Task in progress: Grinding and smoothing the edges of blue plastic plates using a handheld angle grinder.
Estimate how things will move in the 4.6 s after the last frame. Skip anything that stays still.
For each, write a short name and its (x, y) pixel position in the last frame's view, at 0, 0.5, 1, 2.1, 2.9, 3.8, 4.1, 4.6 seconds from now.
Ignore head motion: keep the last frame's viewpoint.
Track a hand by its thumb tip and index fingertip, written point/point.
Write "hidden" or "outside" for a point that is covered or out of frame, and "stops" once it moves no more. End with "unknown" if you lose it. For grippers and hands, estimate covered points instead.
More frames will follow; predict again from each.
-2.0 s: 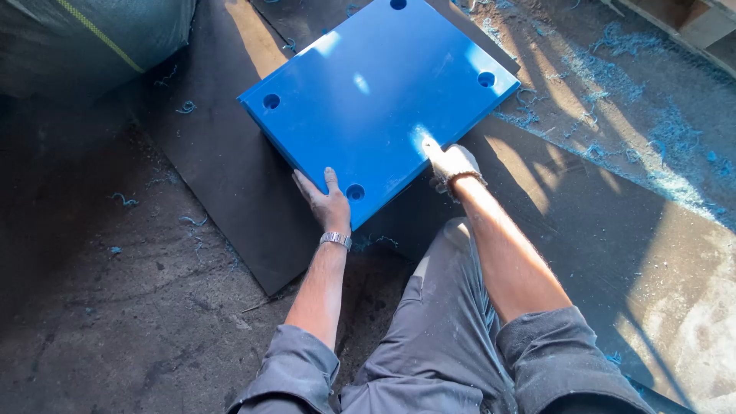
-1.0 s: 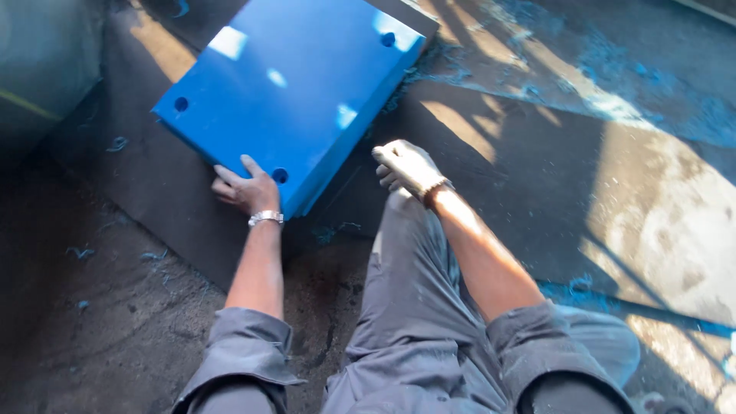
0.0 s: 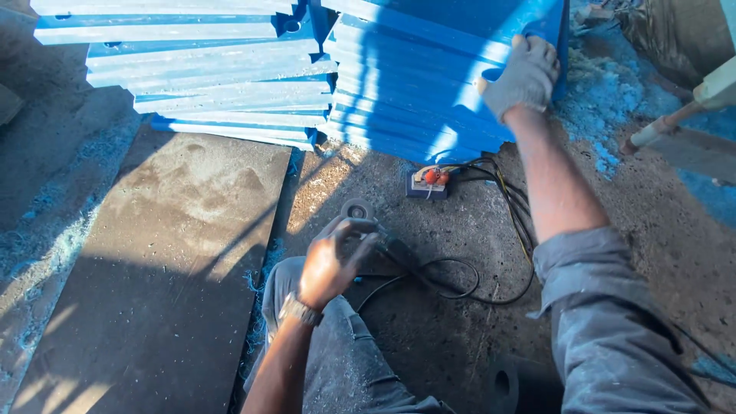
blue plastic plate with corner holes: (477, 17) (458, 21) (454, 112) (145, 385) (54, 370) (97, 325) (109, 327) (85, 336)
handheld angle grinder: (385, 239) (385, 239) (385, 239) (385, 239) hidden (376, 223) (380, 225) (338, 229)
left hand: (373, 239)/(369, 227) (373, 242)/(368, 232) (325, 130)/(336, 126) outside (57, 351)/outside (102, 330)/(49, 347) stops
right hand: (482, 76)/(523, 33) (485, 110)/(486, 76) (516, 229)/(511, 190) (248, 316)/(212, 318) (154, 249)/(142, 238) (377, 255)/(396, 229) (373, 245)/(390, 225) (329, 250)/(331, 240)

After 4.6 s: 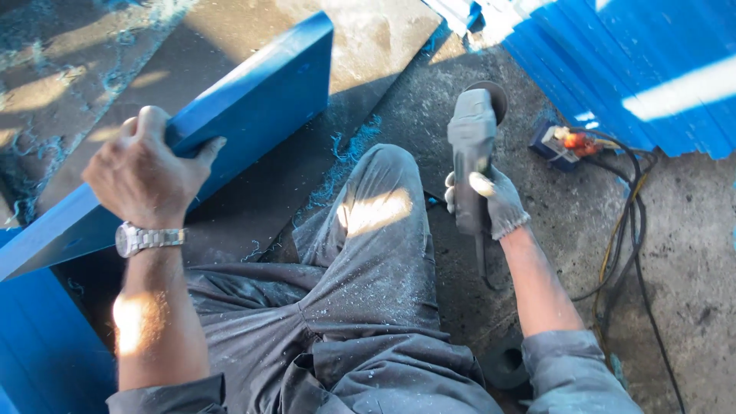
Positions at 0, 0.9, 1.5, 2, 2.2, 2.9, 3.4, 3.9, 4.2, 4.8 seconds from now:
blue plastic plate with corner holes: (195, 144) (218, 190) (218, 191) (214, 194) (215, 193) (217, 191) (217, 195) (224, 186) (204, 206) (208, 204)
handheld angle grinder: (474, 155) (431, 148) (428, 147) (411, 156) (393, 165) (364, 184) (473, 139) (387, 175) (356, 194) (329, 220)
left hand: (213, 147)/(163, 145) (249, 199)/(219, 183) (252, 200)/(220, 184) (251, 199)/(218, 184) (252, 199)/(219, 186) (251, 197)/(219, 187) (254, 199)/(223, 182) (135, 274)/(61, 287) (143, 280)/outside (144, 285)/(70, 298)
right hand: (468, 175)/(458, 164) (425, 172)/(419, 152) (419, 170)/(416, 151) (405, 185)/(400, 157) (392, 199)/(385, 168) (361, 221)/(358, 182) (449, 156)/(445, 153) (388, 193)/(380, 164) (354, 211)/(347, 183) (330, 241)/(325, 208)

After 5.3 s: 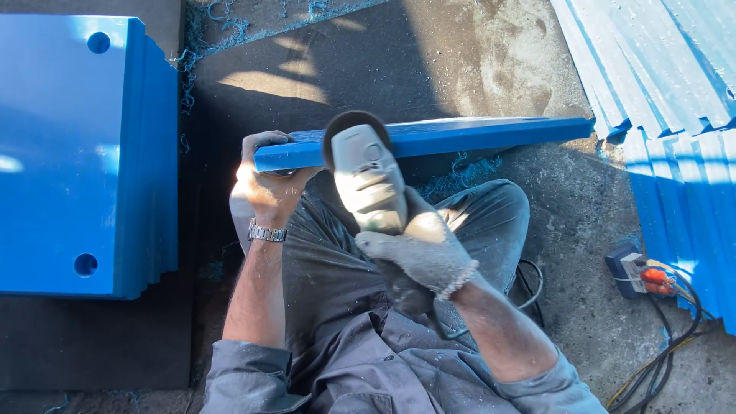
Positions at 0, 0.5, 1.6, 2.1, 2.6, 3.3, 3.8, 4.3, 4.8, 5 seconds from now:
handheld angle grinder: (379, 213) (485, 207) (445, 219) (398, 212) (398, 215) (393, 229) (289, 253) (461, 229) (411, 246) (509, 228)
left hand: (325, 164)/(282, 140) (325, 165)/(280, 139) (327, 163)/(280, 136) (318, 164)/(283, 136) (316, 160)/(277, 138) (319, 163)/(280, 141) (299, 168)/(283, 144) (315, 167)/(283, 143) (321, 164)/(283, 140) (325, 167)/(286, 140)
right hand: (364, 242)/(378, 196) (468, 229)/(471, 205) (422, 243)/(430, 214) (378, 246)/(389, 211) (375, 241)/(383, 220) (373, 241)/(377, 216) (265, 266)/(285, 237) (450, 233)/(444, 208) (398, 253)/(392, 232) (501, 234)/(492, 205)

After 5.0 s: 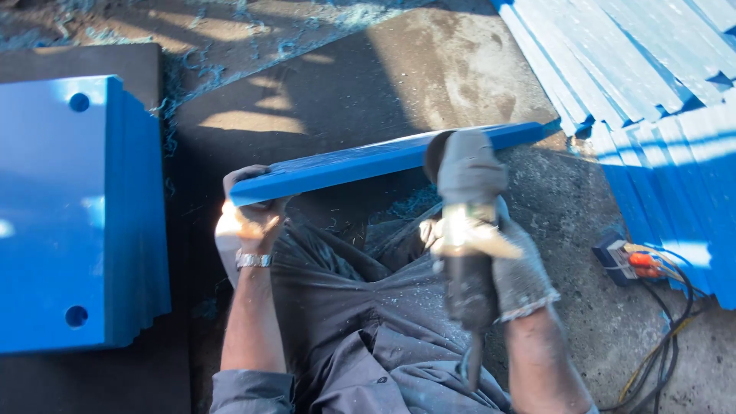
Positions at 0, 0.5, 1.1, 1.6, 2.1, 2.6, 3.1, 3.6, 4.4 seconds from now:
blue plastic plate with corner holes: (385, 158) (395, 147) (383, 136) (412, 57) (373, 92) (391, 127) (389, 142) (394, 141) (397, 135)
handheld angle grinder: (469, 224) (594, 225) (592, 238) (651, 255) (604, 238) (591, 200) (590, 178) (569, 179) (572, 185)
left hand: (299, 189)/(258, 169) (309, 166)/(243, 166) (499, 111)/(507, 95) (459, 24)/outside (298, 120)/(259, 95) (315, 166)/(279, 137) (308, 186)/(277, 153) (307, 195)/(277, 154) (305, 197)/(277, 151)
right hand: (461, 231)/(453, 205) (602, 216)/(568, 217) (602, 242)/(572, 221) (651, 264)/(633, 229) (607, 260)/(578, 218) (579, 211)/(563, 188) (573, 187)/(568, 164) (552, 199)/(557, 174) (556, 197)/(549, 179)

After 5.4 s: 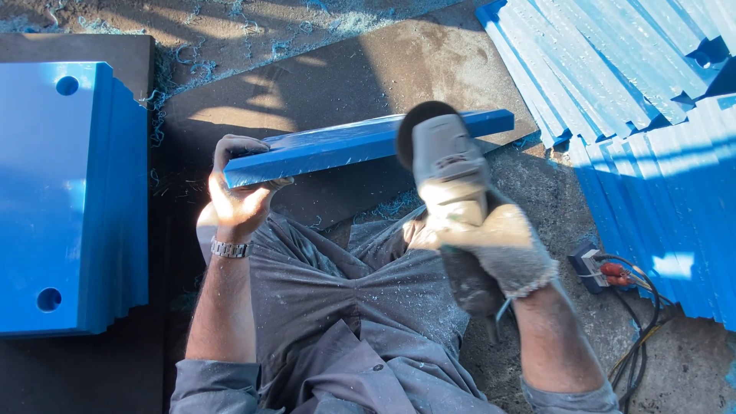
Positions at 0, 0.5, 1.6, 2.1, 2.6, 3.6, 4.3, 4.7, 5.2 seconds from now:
blue plastic plate with corner holes: (368, 143) (362, 141) (345, 146) (344, 148) (344, 152) (352, 153) (368, 152) stops
handheld angle grinder: (454, 209) (421, 213) (406, 215) (333, 226) (317, 237) (345, 273) (356, 272) (513, 231) (496, 243)
left hand: (292, 181)/(260, 149) (292, 179)/(257, 147) (269, 189)/(244, 156) (267, 185)/(247, 154) (266, 194)/(250, 157) (283, 197)/(253, 172) (285, 190)/(259, 169) (297, 188)/(267, 173) (296, 196)/(264, 171)
right hand: (441, 235)/(447, 204) (404, 240)/(410, 204) (388, 239)/(397, 218) (315, 255)/(323, 216) (298, 274)/(311, 222) (329, 269)/(332, 251) (349, 280)/(345, 255) (522, 223)/(495, 215) (498, 249)/(483, 224)

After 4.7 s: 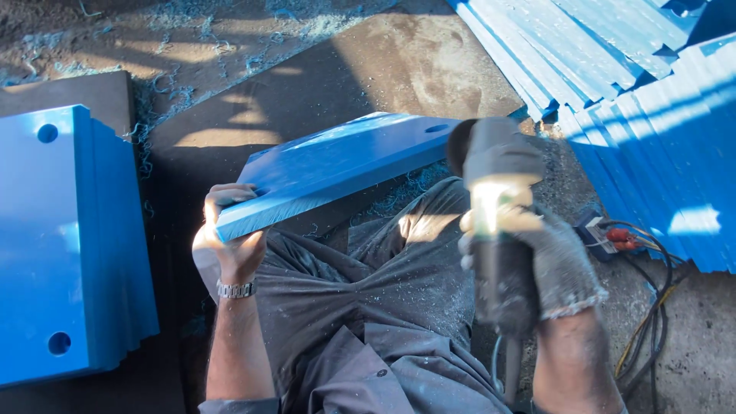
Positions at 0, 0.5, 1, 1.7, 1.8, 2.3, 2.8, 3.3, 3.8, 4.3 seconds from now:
blue plastic plate with corner holes: (351, 164) (349, 165) (350, 161) (318, 106) (317, 101) (362, 74) (339, 147) (327, 152) stops
handheld angle grinder: (500, 224) (485, 237) (557, 218) (547, 244) (545, 246) (554, 243) (519, 215) (514, 168) (501, 166) (500, 167)
left hand: (281, 207)/(248, 196) (281, 215)/(244, 195) (279, 209)/(243, 191) (437, 55)/(438, 26) (433, 51)/(434, 27) (293, 54)/(255, 6) (241, 204)/(209, 178) (237, 207)/(209, 182) stops
right hand: (506, 216)/(482, 209) (486, 245)/(471, 219) (575, 206)/(534, 207) (554, 243)/(534, 225) (553, 244)/(535, 226) (554, 254)/(540, 221) (510, 220)/(489, 214) (499, 177)/(499, 162) (482, 177)/(486, 159) (480, 180)/(485, 166)

